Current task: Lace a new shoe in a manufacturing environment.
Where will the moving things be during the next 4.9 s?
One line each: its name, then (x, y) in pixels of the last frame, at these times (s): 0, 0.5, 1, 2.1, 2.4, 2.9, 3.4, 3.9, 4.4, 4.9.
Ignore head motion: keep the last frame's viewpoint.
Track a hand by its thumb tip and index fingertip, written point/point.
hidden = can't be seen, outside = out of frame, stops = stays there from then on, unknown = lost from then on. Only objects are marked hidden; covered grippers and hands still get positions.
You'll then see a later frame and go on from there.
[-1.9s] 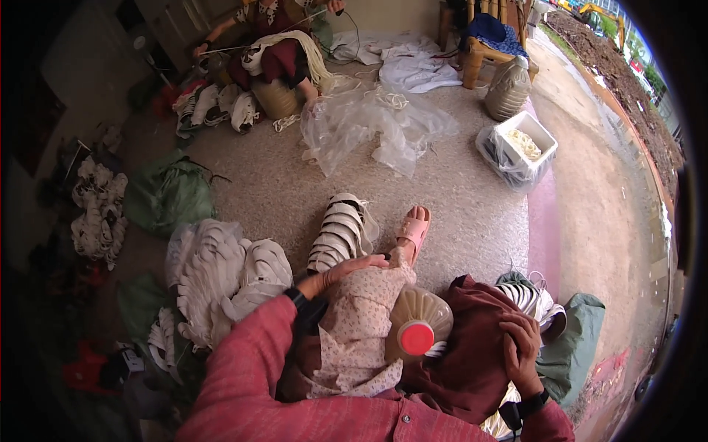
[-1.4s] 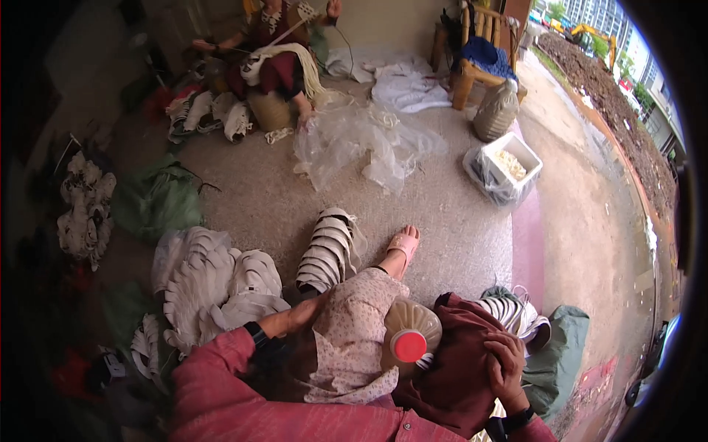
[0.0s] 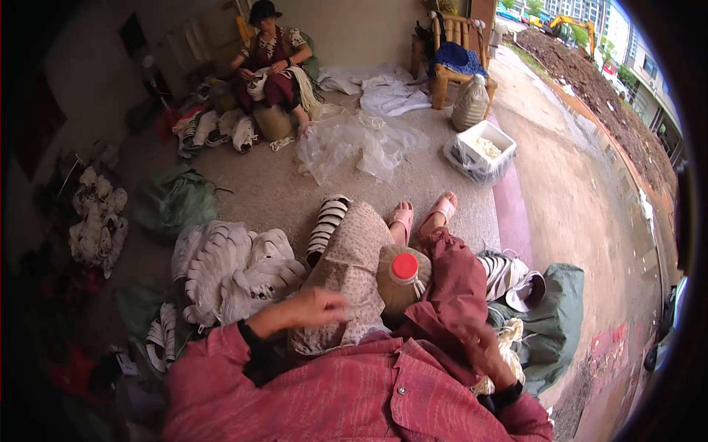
white shoe upper: (525, 291) (525, 291) (525, 291) (525, 291) (525, 291) (525, 291) (525, 291) (528, 296) (548, 305) (602, 297)
pale lavender shoelace: hidden hidden hidden hidden hidden hidden hidden hidden (531, 297) (593, 312)
left hand: (341, 320)/(344, 307) (360, 256)/(359, 236) (361, 255)/(359, 237) (395, 272)/(407, 249) (435, 327)/(437, 281) (422, 321)/(422, 291) (395, 268)/(404, 246) (406, 270)/(398, 260) (401, 268)/(399, 258) (403, 268)/(399, 246)
right hand: (459, 331)/(455, 325) (411, 349)/(398, 343) (408, 340)/(391, 332) (431, 340)/(430, 341) (436, 347)/(432, 349) (461, 341)/(442, 336) (523, 295)/(522, 294) (520, 291)/(517, 298) (554, 313)/(550, 319) (617, 320)/(615, 307)

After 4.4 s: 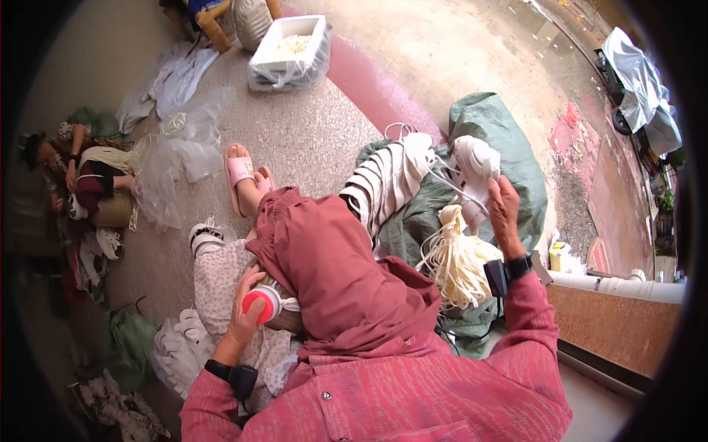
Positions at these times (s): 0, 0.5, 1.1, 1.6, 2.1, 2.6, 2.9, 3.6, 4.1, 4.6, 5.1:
plastic jug with red cap: (271, 302) (272, 299) (248, 328) (248, 328) (248, 328) hidden hidden hidden hidden hidden hidden
white shoe upper: (476, 175) (558, 177) (345, 307) (485, 173) (283, 269) (273, 311) (285, 315) (287, 309) (293, 310) (292, 304) (294, 304)
pale lavender shoelace: (448, 179) (553, 207) (346, 340) (215, 307) (212, 389) (184, 322) (199, 314) (204, 301) (207, 298) (209, 286) (206, 289)
left hand: (261, 302)/(261, 275) (267, 292)/(250, 267) (299, 333)/(290, 268) (156, 348)/(161, 347) (142, 401)/(134, 393) (232, 297)/(213, 275) (247, 270)/(231, 260) (247, 263)/(244, 260) (250, 268)/(244, 263) (256, 254)/(245, 252) (245, 251)/(248, 248)
right hand: (491, 180)/(490, 189) (602, 209)/(590, 183) (372, 301)/(353, 279) (515, 175)/(501, 165) (339, 265)/(312, 250) (299, 296)/(291, 255) (241, 281)/(230, 264) (260, 265)/(248, 254) (251, 268)/(247, 262) (254, 258)/(248, 254) (257, 265)/(247, 249)

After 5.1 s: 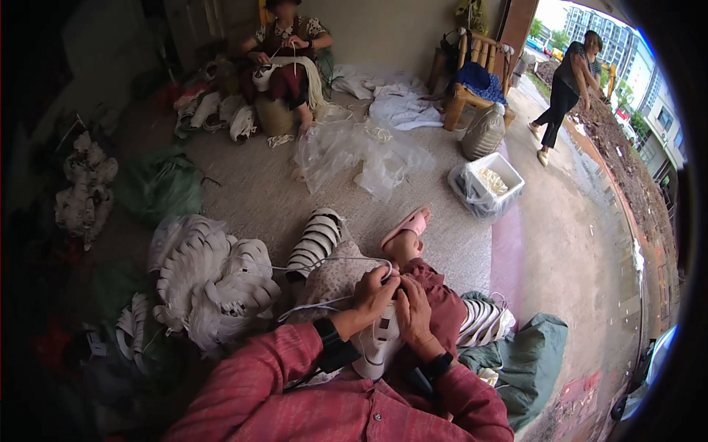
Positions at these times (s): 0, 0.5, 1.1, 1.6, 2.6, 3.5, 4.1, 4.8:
pale lavender shoelace: (332, 262) (333, 297) (337, 253) (204, 189) hidden hidden hidden (262, 285)
white shoe upper: (502, 322) (502, 322) (502, 322) (502, 322) (502, 322) (503, 324) (532, 345) (420, 292)
left hand: (396, 277)/(394, 276) (432, 347)/(438, 351) (265, 220)/(276, 232) (130, 144)/(144, 134) (215, 251)/(218, 254) (376, 331)/(387, 296) (394, 325)/(402, 297) (384, 315)/(387, 283)
right hand: (400, 294)/(402, 278) (427, 344)/(415, 325) (550, 348)/(540, 355) (477, 318)/(469, 308) (479, 351)/(474, 351) (478, 332)/(502, 330) (540, 365)/(543, 360) (428, 333)/(433, 301)

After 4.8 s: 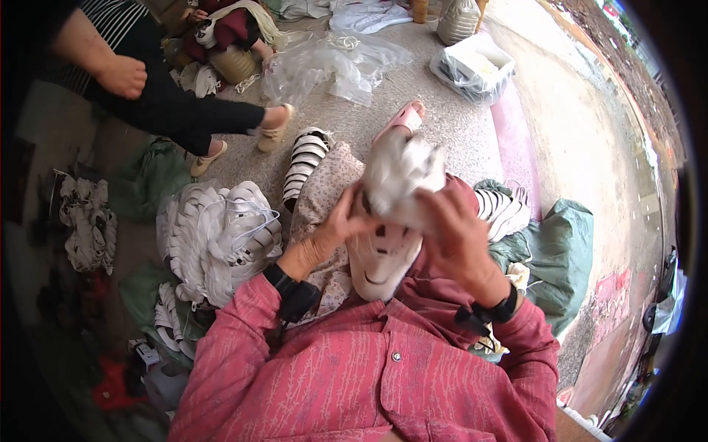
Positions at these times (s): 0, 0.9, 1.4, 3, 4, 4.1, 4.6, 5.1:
white shoe upper: (403, 179) (389, 224) (389, 226) (392, 229) (386, 229) (382, 231) (371, 229) (372, 227)
bundle of cream shoelaces: (515, 278) (515, 278) (515, 278) (515, 278) (515, 278) (515, 278) (515, 278) (498, 304)
left hand: (376, 218)/(376, 182) (335, 226)/(333, 196) (385, 189)/(382, 152) (370, 169)/(388, 164) (371, 178)/(379, 176) (366, 184)/(376, 183) (348, 186)/(360, 170) (342, 178)/(355, 179)
right hand: (432, 230)/(425, 189) (394, 301)/(381, 268) (429, 197)/(438, 173) (416, 186)/(408, 179) (413, 177)/(406, 155) (413, 186)/(405, 162) (405, 183)/(400, 168) (524, 272)/(520, 277)

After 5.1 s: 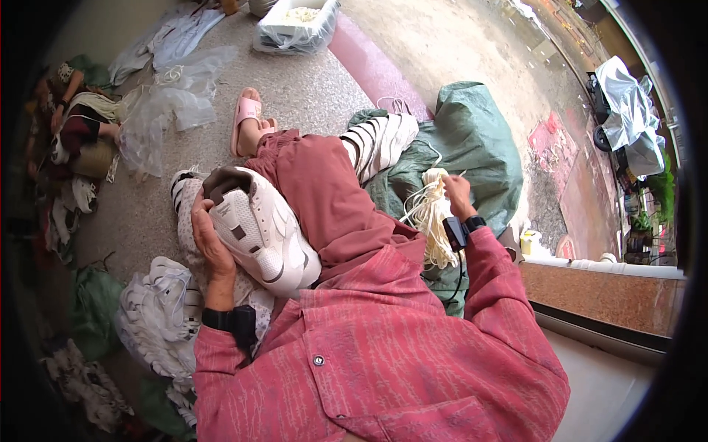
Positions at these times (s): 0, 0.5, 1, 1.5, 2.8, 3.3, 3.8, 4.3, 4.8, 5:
bundle of cream shoelaces: (435, 218) (427, 201) (360, 214) (349, 220) (431, 213) stops
cream flat shoelace: hidden hidden hidden (299, 211) (258, 275) (286, 241) (302, 277) (295, 292) (300, 288) (303, 284)
left hand: (198, 213)/(214, 202) (215, 218)/(206, 202) (327, 237)/(333, 215) (261, 207)/(265, 196) (192, 348)/(207, 360) (125, 336)/(122, 333) (121, 344)/(120, 333) (212, 218)/(201, 198) (248, 193)/(207, 178) (244, 190)/(206, 175)
right hand: (441, 174)/(442, 180) (429, 198)/(421, 186) (370, 237)/(353, 207) (376, 249)/(351, 206) (379, 173)/(373, 192) (493, 133)/(486, 130) (538, 164)/(533, 159) (297, 166)/(294, 162) (243, 139)/(240, 144) (230, 144)/(232, 145)

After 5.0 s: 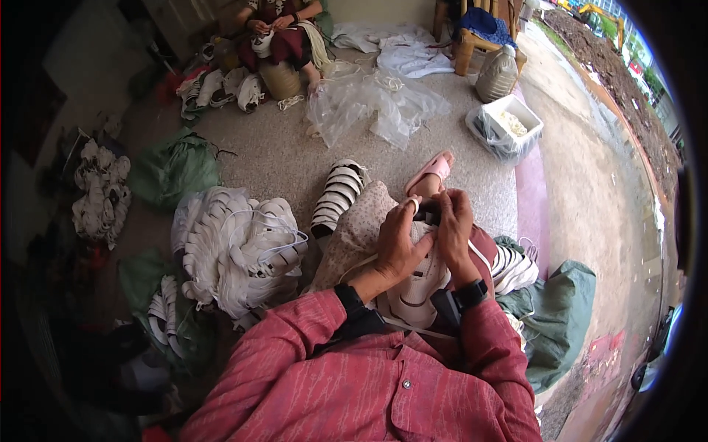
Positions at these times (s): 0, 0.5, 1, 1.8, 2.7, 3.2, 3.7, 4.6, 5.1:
white shoe upper: (415, 271) (418, 265) (417, 262) (406, 255) (406, 252) (406, 251) (401, 251) (400, 251) (406, 254)
cream flat shoelace: (407, 326) (401, 325) (392, 320) (363, 302) (364, 299) (362, 300) (356, 296) (356, 296) (366, 303)
left hand: (431, 232)/(416, 197) (427, 215)/(421, 190) (376, 206)/(398, 200) (330, 370)/(344, 357) (328, 363)/(342, 349) (338, 357)/(352, 343) (328, 348)/(338, 333) (326, 350)/(335, 341) (328, 352)/(335, 341)
right hand: (444, 193)/(443, 194) (449, 199)/(447, 200) (447, 201)/(445, 199) (454, 229)/(450, 231) (453, 230)/(450, 231) (452, 230)/(448, 232) (446, 229)/(444, 232) (444, 227)/(443, 232) (454, 231)/(452, 232)

